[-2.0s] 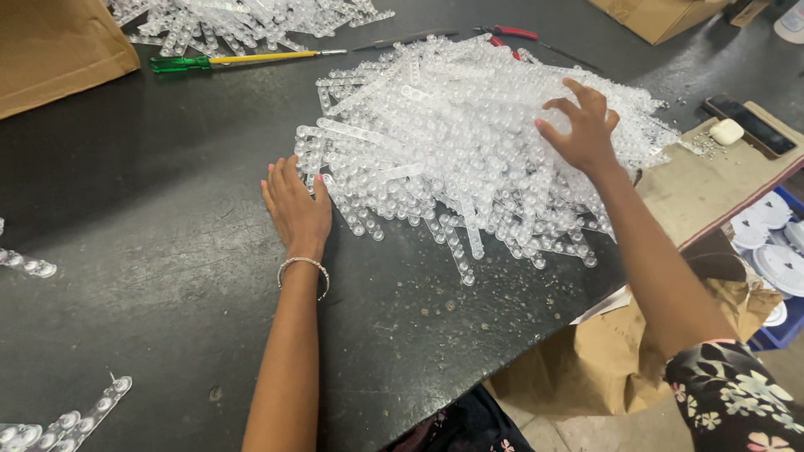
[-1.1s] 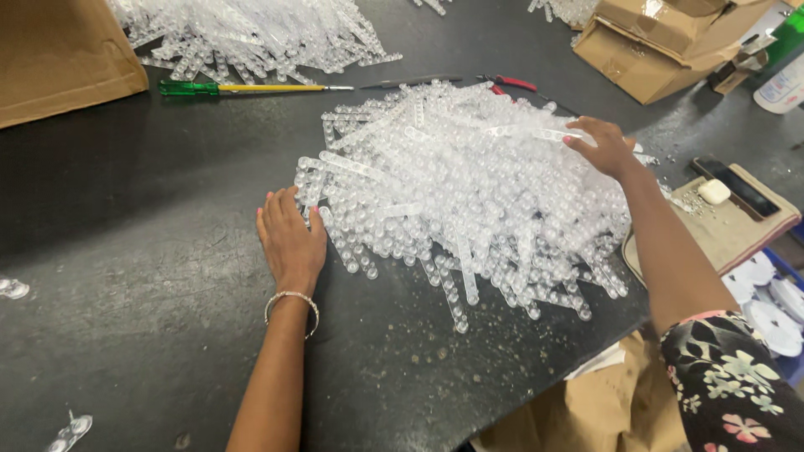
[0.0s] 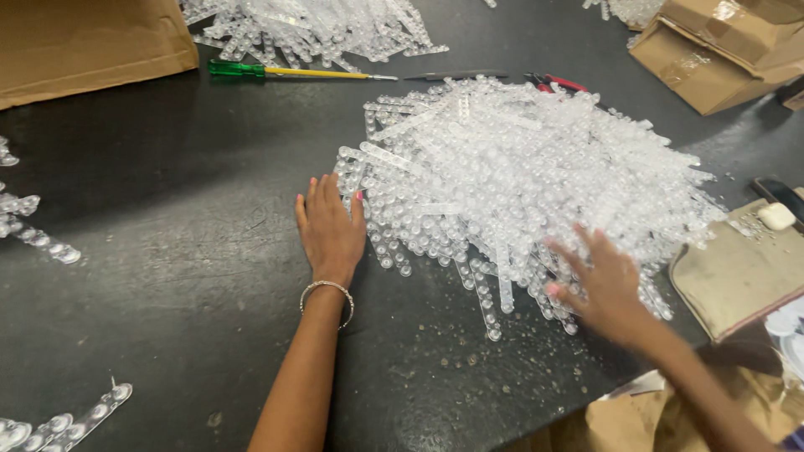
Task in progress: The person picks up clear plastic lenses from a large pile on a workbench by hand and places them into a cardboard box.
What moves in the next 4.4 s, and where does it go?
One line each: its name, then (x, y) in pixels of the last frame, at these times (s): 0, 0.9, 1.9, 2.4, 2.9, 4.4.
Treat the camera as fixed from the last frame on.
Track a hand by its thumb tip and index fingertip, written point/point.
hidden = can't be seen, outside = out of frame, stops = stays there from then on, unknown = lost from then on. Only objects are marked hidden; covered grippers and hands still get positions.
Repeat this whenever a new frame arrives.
pile of clear plastic lens strips: (518, 188) (506, 195) (517, 190) (497, 219) (497, 219) hidden
left hand: (358, 196)/(332, 174) (382, 204)/(341, 176) (374, 194)/(345, 173) (335, 196)/(309, 166) outside outside
right hand: (554, 290)/(553, 245) (556, 300)/(557, 257) (506, 324)/(508, 285) (591, 334)/(596, 326) (481, 353)/(491, 314) (346, 408)/(323, 394)

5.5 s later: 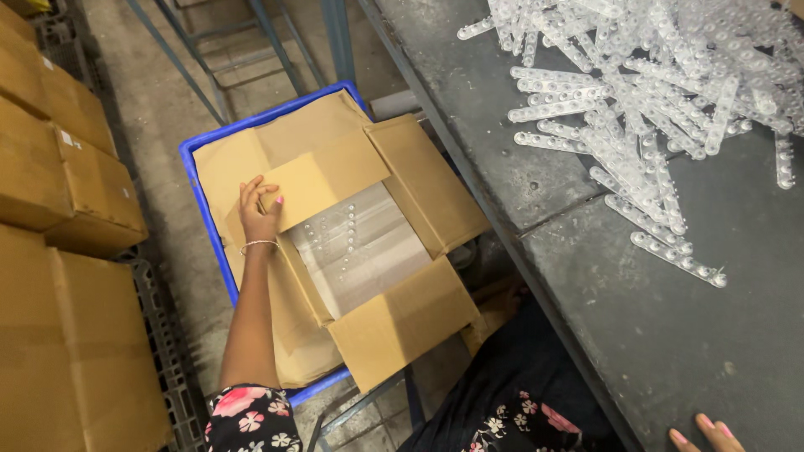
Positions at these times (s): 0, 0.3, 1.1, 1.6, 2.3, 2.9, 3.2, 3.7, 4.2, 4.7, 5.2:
open cardboard box with white lining and label: (352, 246) (337, 243) (321, 262) (322, 273) (351, 267) (370, 273) (373, 281) stops
left hand: (281, 198)/(275, 188) (381, 199)/(362, 166) (411, 281)/(407, 269) (412, 296)/(401, 275) (295, 337)/(269, 318) (360, 355)/(361, 325) (383, 356)/(372, 330) stops
right hand: (668, 436)/(661, 407) (677, 445)/(668, 416) (679, 444)/(666, 412) outside/(684, 419) (692, 427)/(684, 405) (705, 419)/(697, 398) (708, 427)/(702, 406) (714, 423)/(709, 402) (715, 421)/(707, 402) (717, 426)/(708, 402) (722, 431)/(713, 408)

